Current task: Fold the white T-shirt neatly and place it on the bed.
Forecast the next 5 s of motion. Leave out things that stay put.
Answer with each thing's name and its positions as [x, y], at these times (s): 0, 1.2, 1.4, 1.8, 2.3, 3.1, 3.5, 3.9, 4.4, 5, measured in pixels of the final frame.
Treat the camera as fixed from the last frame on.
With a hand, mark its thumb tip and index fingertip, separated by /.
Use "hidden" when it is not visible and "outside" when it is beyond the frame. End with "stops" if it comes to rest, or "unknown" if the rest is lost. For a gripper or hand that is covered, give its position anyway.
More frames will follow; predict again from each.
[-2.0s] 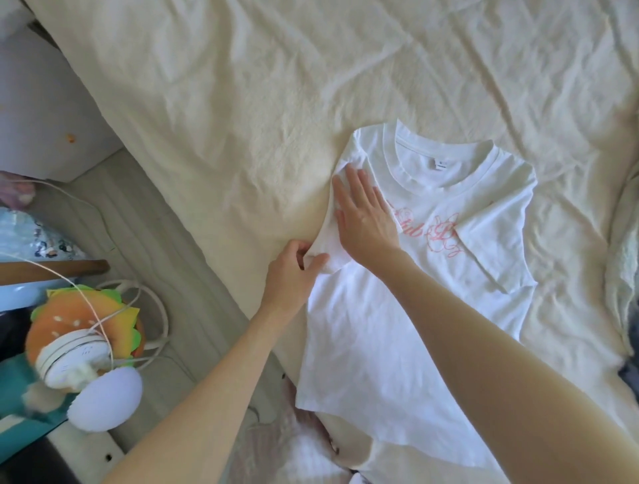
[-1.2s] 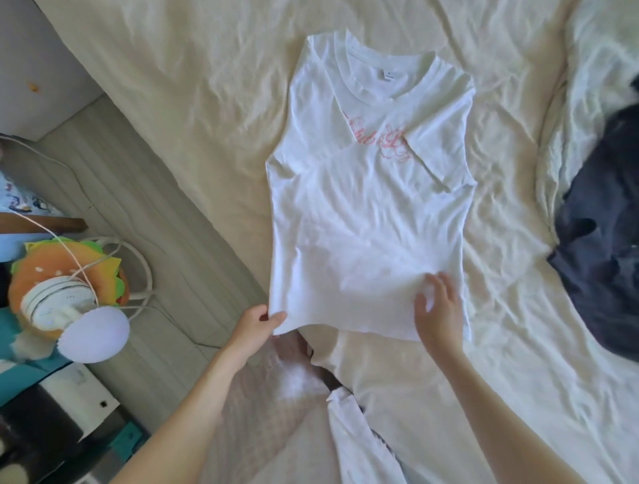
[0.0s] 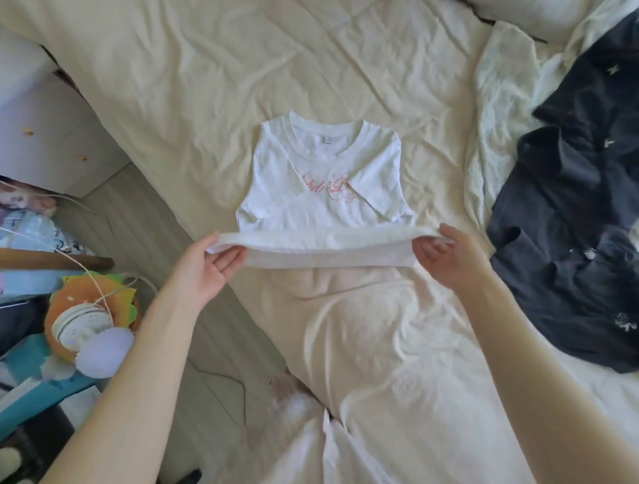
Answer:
white T-shirt: [326, 205] [330, 167] [328, 177] [329, 179] [378, 171] [376, 188] [377, 200] [374, 226] [367, 219] [359, 222]
left hand: [220, 233]/[225, 238] [243, 212]/[240, 208] [239, 218]/[237, 212] [249, 212]/[246, 209] [379, 230]/[383, 212] [320, 242]/[339, 224] [320, 234]/[334, 228] [321, 237]/[329, 239] [340, 198]/[331, 203] [334, 202]/[321, 204]
right hand: [432, 227]/[431, 234] [411, 212]/[419, 214] [409, 225]/[411, 225] [351, 241]/[353, 220] [420, 192]/[407, 201] [404, 230]/[409, 231] [404, 244]/[406, 244] [421, 251]/[422, 259] [382, 232]/[383, 212] [365, 229]/[365, 212]

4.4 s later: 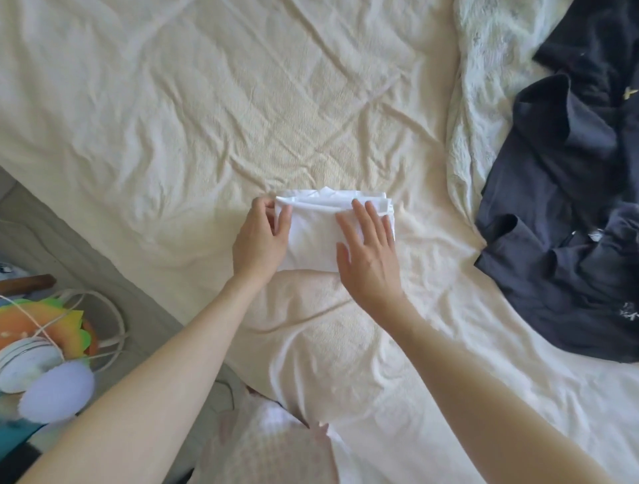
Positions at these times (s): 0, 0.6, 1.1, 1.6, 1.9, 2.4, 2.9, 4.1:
white T-shirt: [324, 230] [319, 228] [328, 230] [337, 255] [368, 381] outside outside outside
left hand: [286, 205]/[277, 212] [282, 205]/[269, 208] [279, 215]/[274, 212] [277, 229]/[274, 221] [274, 360]/[267, 368] outside outside outside
right hand: [346, 244]/[345, 217] [325, 237]/[325, 211] [375, 217]/[368, 225] [389, 241]/[389, 243] [457, 378]/[451, 361] outside outside outside

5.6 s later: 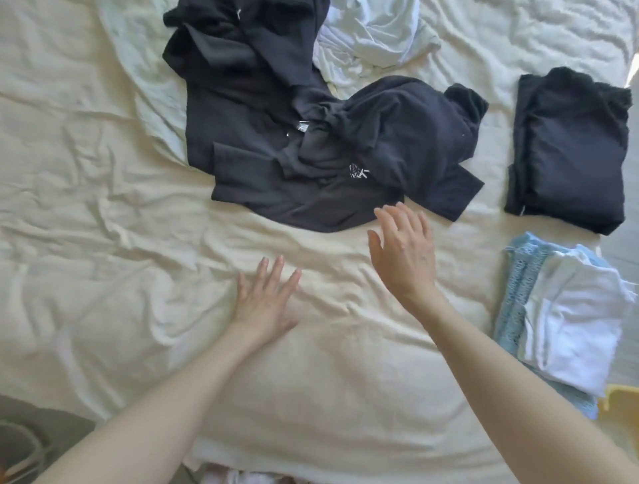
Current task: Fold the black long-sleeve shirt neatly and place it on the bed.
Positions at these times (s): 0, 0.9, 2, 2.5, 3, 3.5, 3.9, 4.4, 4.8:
black long-sleeve shirt: [409, 135] [395, 147] hidden outside hidden hidden hidden hidden hidden
left hand: [297, 313]/[296, 263] [311, 262]/[304, 211] unknown
right hand: [375, 230]/[381, 209] [418, 194]/[406, 193] unknown

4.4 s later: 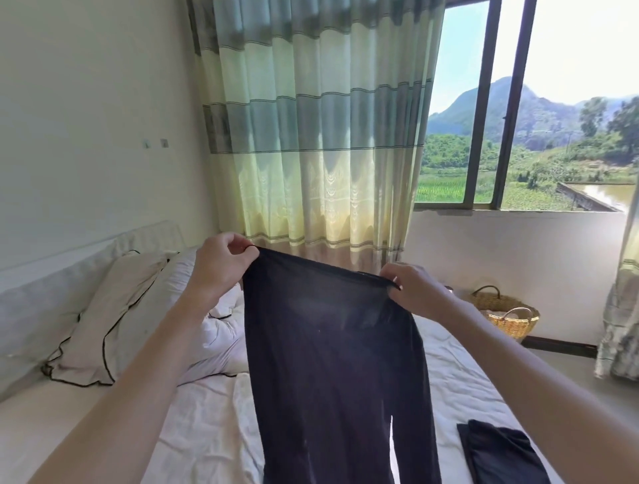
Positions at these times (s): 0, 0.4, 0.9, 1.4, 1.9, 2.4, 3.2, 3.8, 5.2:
black long-sleeve shirt: [334, 374] [315, 386] [325, 435] outside outside hidden outside outside outside
left hand: [252, 247]/[255, 247] [226, 263]/[230, 263] [199, 327]/[210, 330] [93, 442]/[98, 437] outside unknown
right hand: [391, 284]/[376, 283] [397, 292]/[394, 290] [364, 323]/[374, 328] [327, 335]/[332, 334] [165, 458]/[152, 481] outside [116, 401]/[119, 404] [149, 405]/[148, 408] outside

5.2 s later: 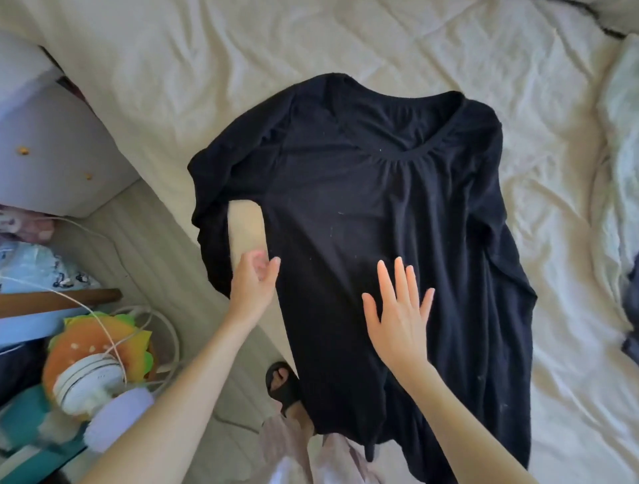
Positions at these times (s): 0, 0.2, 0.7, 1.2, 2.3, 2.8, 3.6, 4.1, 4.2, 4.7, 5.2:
black long-sleeve shirt: [374, 254] [377, 260] [376, 281] [375, 296] [370, 320] [380, 286] [422, 278] [419, 265] [426, 265] [399, 270] [391, 259]
left hand: [276, 256]/[266, 251] [305, 307]/[299, 300] [252, 363]/[253, 357] [237, 398]/[240, 391] [218, 426]/[212, 426] [242, 456]/[240, 424] [456, 388]/[446, 369] [524, 407]/[497, 369] [528, 402]/[513, 374] [353, 364]/[344, 342] [437, 271]/[435, 267]
right hand: [367, 296]/[382, 263] [411, 349]/[425, 322] [450, 430]/[466, 428] [491, 464]/[483, 470] outside [514, 476]/[515, 476] outside [591, 405]/[567, 396] [586, 388]/[561, 381] [527, 345]/[512, 344] [491, 291]/[472, 288]

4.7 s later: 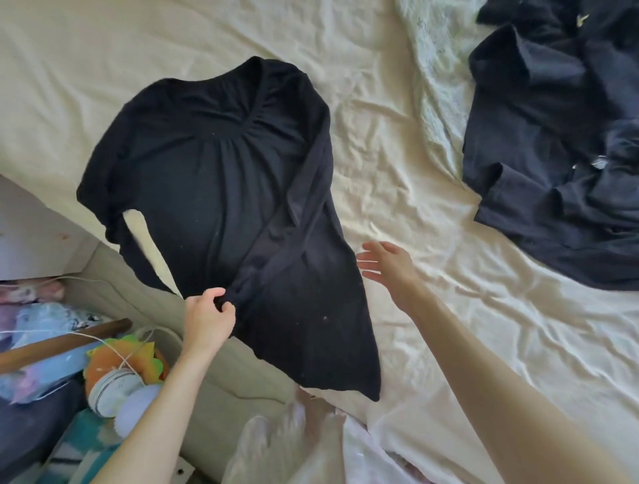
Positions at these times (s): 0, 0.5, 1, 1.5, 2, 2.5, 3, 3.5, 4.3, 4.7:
black long-sleeve shirt: [250, 220] [243, 213] [239, 203] [238, 205] [246, 205] [251, 194] [254, 195] [239, 212] [217, 228] [197, 241]
left hand: [224, 303]/[222, 290] [287, 209]/[289, 207] [278, 195]/[278, 196] [291, 186]/[284, 166] [214, 152]/[217, 145] [284, 64]/[285, 68] [267, 148]/[258, 147] [236, 231]/[239, 235] [213, 254]/[215, 277] [184, 297]/[187, 293]
right hand: [370, 243]/[361, 247] [335, 209]/[334, 213] [342, 186]/[331, 185] [328, 174]/[320, 178] [339, 179]/[329, 179] [328, 151]/[322, 151] [308, 180]/[312, 185] [281, 186]/[274, 200] [236, 276]/[250, 293] [218, 299]/[233, 325]

